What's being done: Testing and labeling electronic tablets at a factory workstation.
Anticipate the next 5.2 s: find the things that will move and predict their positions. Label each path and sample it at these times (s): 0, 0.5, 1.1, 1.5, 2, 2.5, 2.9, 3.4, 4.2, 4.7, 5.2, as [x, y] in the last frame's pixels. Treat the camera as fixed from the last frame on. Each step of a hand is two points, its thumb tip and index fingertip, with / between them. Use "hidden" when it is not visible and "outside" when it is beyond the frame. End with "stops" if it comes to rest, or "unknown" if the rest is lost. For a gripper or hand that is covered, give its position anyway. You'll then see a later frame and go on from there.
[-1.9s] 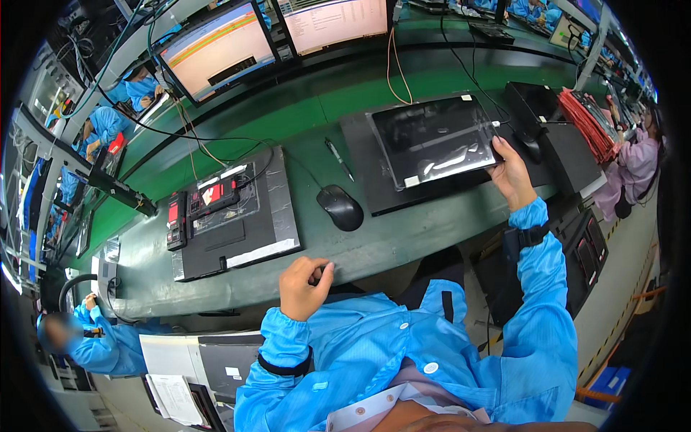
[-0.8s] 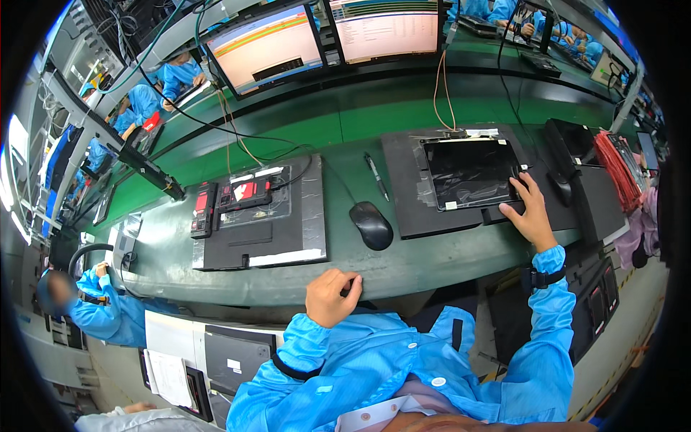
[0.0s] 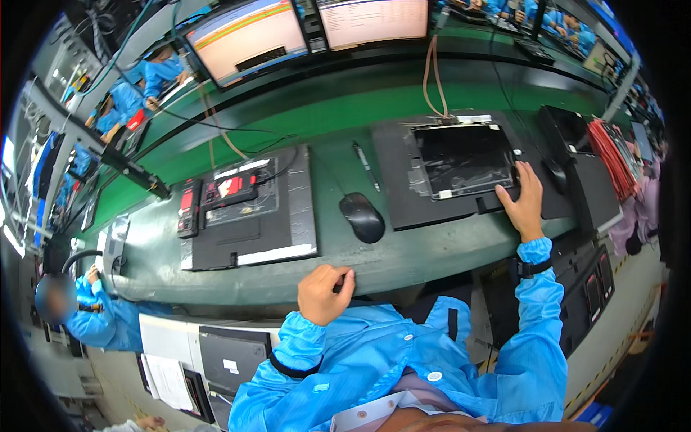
black tablet in protective film: [464, 160] [462, 162] [460, 157] [449, 157] [450, 156] [451, 158] [462, 154] stops
left hand: [351, 274]/[349, 273] [347, 275]/[346, 276] [349, 278]/[346, 275] [410, 247]/[407, 216] [446, 196]/[426, 160] [446, 197]/[427, 160] [411, 293]/[407, 276] [356, 272]/[338, 285] [354, 268]/[338, 285] [364, 262]/[354, 274] [379, 259]/[373, 261]
right hand: [500, 188]/[518, 162] [497, 191]/[512, 166] [498, 189]/[509, 163] [459, 128]/[457, 116] [443, 124]/[442, 123] [444, 126]/[442, 123] [450, 201]/[449, 191] [447, 230]/[447, 228] [449, 232]/[449, 230] [460, 221]/[460, 218] [457, 216]/[462, 216]

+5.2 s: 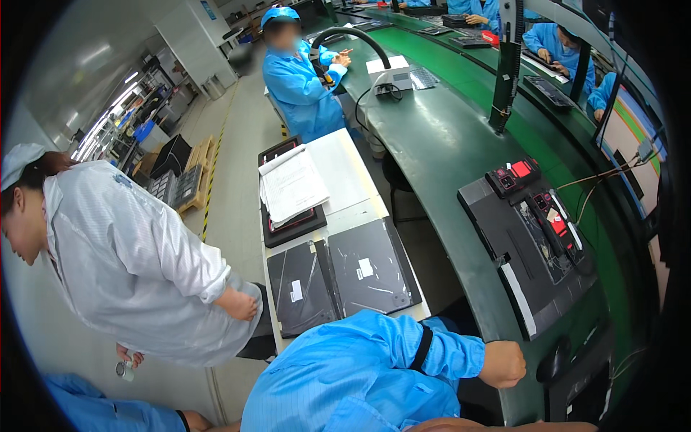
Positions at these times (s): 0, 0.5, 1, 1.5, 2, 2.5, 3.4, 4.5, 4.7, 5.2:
black tablet in protective film: [588, 397] [588, 397] [588, 397] [588, 397] [588, 397] [588, 397] [583, 410] [589, 400] [590, 317] [541, 431]
left hand: [511, 379]/[508, 374] [512, 387]/[510, 380] [508, 373]/[497, 370] [505, 365]/[494, 362] [504, 369]/[491, 365] [502, 356]/[489, 353] [536, 418]/[560, 411] [572, 389]/[596, 394] [553, 352]/[566, 340] [527, 393]/[541, 378]

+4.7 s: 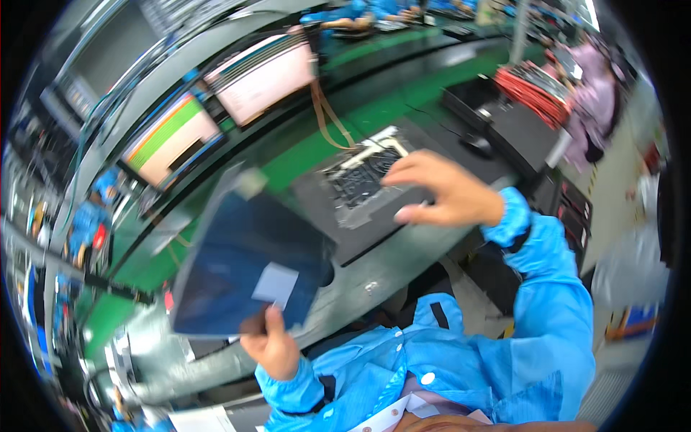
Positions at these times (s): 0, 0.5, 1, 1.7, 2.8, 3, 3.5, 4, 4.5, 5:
black tablet in protective film: [250, 259] [399, 236] [526, 130] [528, 136] stops
black USB cable with white plug: [432, 151] [416, 185] [403, 212] stops
left hand: [275, 306]/[266, 291] [335, 301]/[328, 279] [357, 298]/[358, 294] [366, 303]/[363, 296] [370, 305]/[367, 297] [371, 305]/[367, 297] [371, 305]/[368, 297] [370, 307]/[367, 300] [363, 304]/[361, 298] [357, 296]/[361, 284]
right hand: [405, 219]/[392, 183] [453, 240]/[439, 230] [545, 139]/[542, 143] [472, 154]/[471, 135] [476, 148]/[475, 134] [477, 148]/[475, 134] [477, 148]/[475, 134] [474, 148]/[475, 131] [476, 124]/[485, 105] [495, 115]/[494, 100]

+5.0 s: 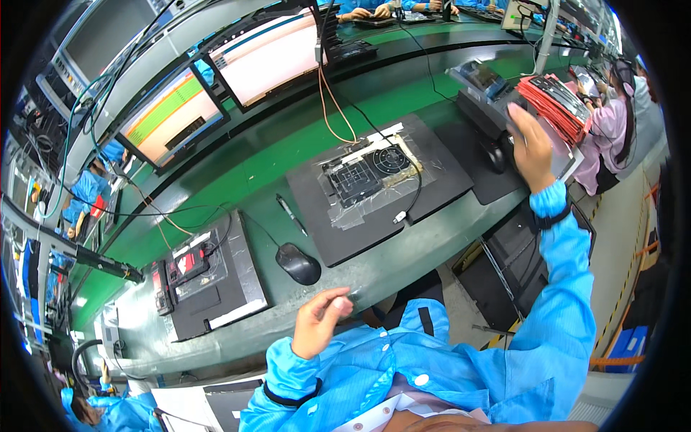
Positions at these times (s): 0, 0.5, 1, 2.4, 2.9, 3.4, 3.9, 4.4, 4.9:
black tablet in protective film: [488, 89] [320, 295] [257, 307] [250, 293] [381, 205] [392, 174] [386, 176] stops
black USB cable with white plug: [399, 217] [379, 238] [356, 261] [322, 260] [450, 173] [448, 143] [443, 144] [438, 146] [433, 147]
left hand: [341, 301]/[347, 289] [308, 326]/[309, 301] [268, 333]/[264, 314] [278, 319]/[276, 299] [320, 318]/[316, 316] [313, 316]/[307, 320] [335, 318]/[332, 310] [376, 232]/[346, 186] [372, 225]/[346, 191]
right hand: [510, 125]/[511, 109] [400, 243]/[388, 226] [367, 269]/[359, 256] [345, 292]/[350, 278] [449, 182]/[433, 180] [445, 148]/[435, 150] [430, 165]/[439, 149] [440, 194]/[440, 163] [435, 191]/[434, 161]

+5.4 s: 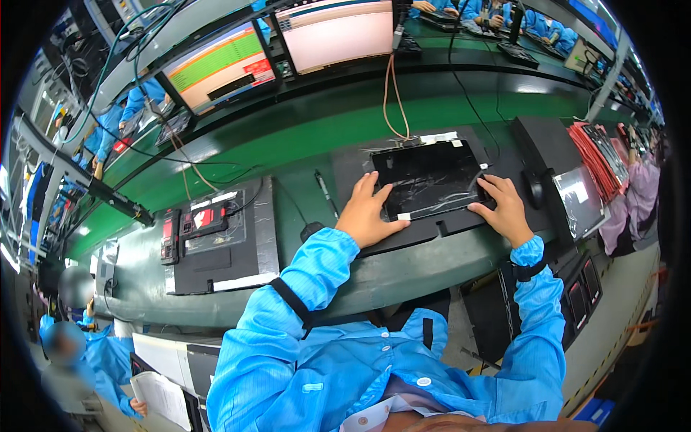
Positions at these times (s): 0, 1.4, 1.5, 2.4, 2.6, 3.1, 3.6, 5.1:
black tablet in protective film: [429, 178] [427, 169] [431, 164] [430, 171] [424, 180] stops
left hand: [403, 225]/[388, 186] [360, 297]/[351, 289] [335, 288]/[329, 285] [343, 282]/[336, 283] [335, 290]/[328, 290] [324, 285]/[318, 284] [322, 289]/[317, 288] unknown
right hand: [472, 207]/[481, 180] [435, 138]/[431, 124] [438, 136]/[434, 123] [451, 151]/[448, 135] [435, 219]/[434, 214] [424, 235]/[425, 232] [422, 240]/[425, 242] [318, 253]/[313, 231]

